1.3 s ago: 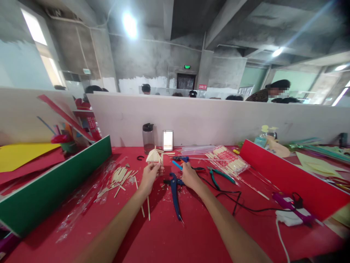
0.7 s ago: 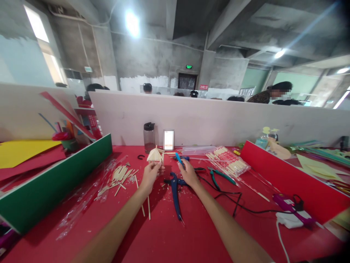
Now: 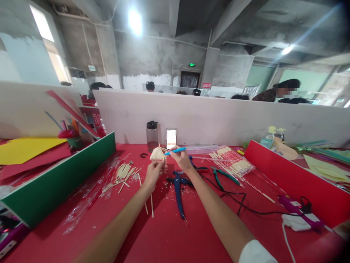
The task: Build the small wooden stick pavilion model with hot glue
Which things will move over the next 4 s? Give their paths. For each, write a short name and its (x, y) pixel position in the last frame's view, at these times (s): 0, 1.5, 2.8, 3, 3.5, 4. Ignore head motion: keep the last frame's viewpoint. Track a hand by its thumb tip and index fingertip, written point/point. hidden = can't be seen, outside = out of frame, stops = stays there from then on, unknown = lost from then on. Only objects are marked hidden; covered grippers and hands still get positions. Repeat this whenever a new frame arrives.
light blue pen: (176, 150) (174, 154) (183, 170) (185, 163) (185, 167) (184, 168)
short wooden stick: (159, 160) (159, 160) (160, 162) (161, 163) (171, 162) (172, 163)
left hand: (166, 161)/(164, 164) (166, 160)/(164, 165) (166, 161)/(165, 165) (167, 163)/(165, 167) (173, 166)/(171, 169) (174, 166)/(172, 169)
right hand: (170, 152)/(169, 152) (169, 155)/(168, 156) (182, 172)/(177, 170) (181, 167)/(179, 163) (175, 171)/(178, 167) (174, 170)/(177, 168)

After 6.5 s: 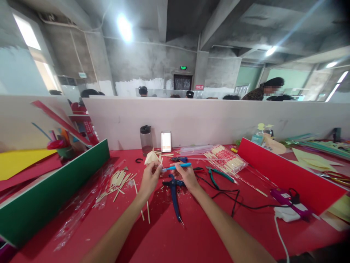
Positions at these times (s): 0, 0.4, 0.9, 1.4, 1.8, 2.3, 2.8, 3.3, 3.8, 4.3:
light blue pen: (177, 167) (177, 168) (170, 174) (166, 177) (172, 166) (176, 172) stops
dark blue cutting pliers: (174, 193) (174, 193) (174, 193) (174, 193) (174, 193) (173, 192) (177, 179) (172, 178) (172, 177) (171, 176)
short wooden stick: (162, 162) (163, 162) (151, 161) (149, 162) (153, 162) (155, 165) (154, 164) (156, 165) stops
left hand: (163, 165)/(162, 169) (164, 165)/(163, 169) (155, 162)/(155, 167) (152, 164)/(153, 168) (158, 163)/(157, 168) (161, 165)/(160, 170) (160, 164)/(159, 169) (162, 165)/(161, 170) stops
right hand: (175, 165)/(171, 166) (174, 166)/(169, 168) (171, 170)/(168, 173) (165, 176)/(164, 179) (171, 168)/(169, 170) (167, 201)/(178, 182) (174, 177)/(173, 176) stops

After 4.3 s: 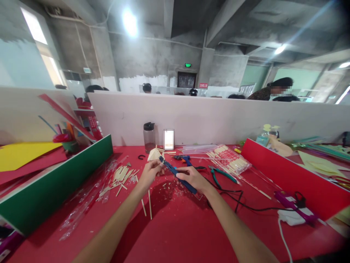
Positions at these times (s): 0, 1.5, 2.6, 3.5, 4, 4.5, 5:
dark blue cutting pliers: (176, 173) (173, 174) (168, 174) (166, 173) (168, 174) (172, 181) (173, 191)
left hand: (165, 164)/(163, 169) (162, 171)/(167, 170) (162, 174)/(166, 171) (160, 172)/(165, 170) (160, 172)/(165, 171) (162, 171)/(163, 170) (164, 169)/(161, 168)
right hand: (177, 175)/(173, 175) (181, 179)/(174, 175) (172, 176)/(176, 179) (171, 175)/(178, 179) (172, 175)/(178, 180) (173, 183)/(185, 188) (166, 199)/(178, 182)

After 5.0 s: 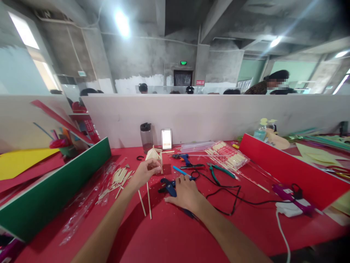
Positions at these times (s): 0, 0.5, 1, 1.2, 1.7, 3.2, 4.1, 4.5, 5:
short wooden stick: hidden (166, 172) (166, 172) (165, 171) (166, 174) (170, 171) (169, 170) (169, 170) (163, 165)
left hand: (162, 169)/(159, 169) (167, 171)/(165, 173) (166, 171)/(164, 174) (165, 170)/(163, 173) (168, 174)/(165, 178) (169, 170)/(168, 173) (169, 170)/(167, 172) (169, 170)/(166, 173) (164, 167)/(164, 171)
right hand: (165, 199)/(177, 181) (168, 175)/(167, 175) (169, 176)/(168, 179) (170, 175)/(169, 179) (168, 178)/(167, 180) (171, 173)/(171, 176) (170, 173)/(170, 177) (170, 172)/(170, 176) (172, 171)/(171, 176)

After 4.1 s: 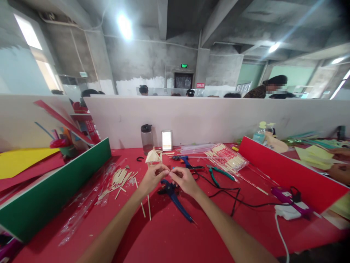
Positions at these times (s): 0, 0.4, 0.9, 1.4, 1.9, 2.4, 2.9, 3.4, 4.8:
blue hot glue gun: (184, 159) (184, 159) (184, 159) (184, 159) (184, 159) (184, 159) (183, 157) (185, 151) (175, 168)
short wooden stick: (169, 171) (169, 172) (163, 166) (170, 173) (161, 164) (169, 170) hidden hidden hidden
left hand: (169, 171)/(167, 173) (169, 171)/(166, 174) (165, 168)/(164, 172) (171, 174)/(168, 177) (164, 166)/(163, 173) (170, 171)/(170, 173) (157, 163)/(156, 167) (150, 162)/(151, 164) (150, 162)/(151, 164)
right hand: (170, 174)/(170, 178) (170, 173)/(170, 177) (172, 172)/(171, 178) (172, 175)/(173, 180) (172, 173)/(171, 177) (170, 173)/(171, 178) (183, 158)/(188, 160) (186, 156)/(187, 161) (174, 171)/(176, 171)

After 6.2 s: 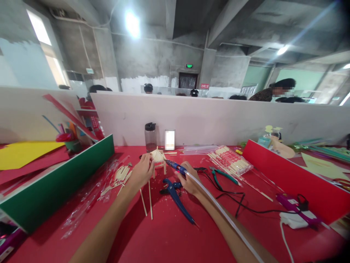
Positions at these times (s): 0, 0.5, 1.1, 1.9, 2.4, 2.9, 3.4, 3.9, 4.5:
blue hot glue gun: (178, 168) (179, 168) (178, 167) (180, 167) (182, 165) (182, 163) (185, 163) (187, 158) (180, 165)
right hand: (177, 172)/(179, 173) (176, 171)/(179, 171) (177, 171)/(179, 172) (178, 171)/(180, 168) (195, 160)/(184, 157) (193, 160)/(185, 156) (200, 158)/(189, 153) (188, 161)/(185, 169) (179, 169)/(177, 169)

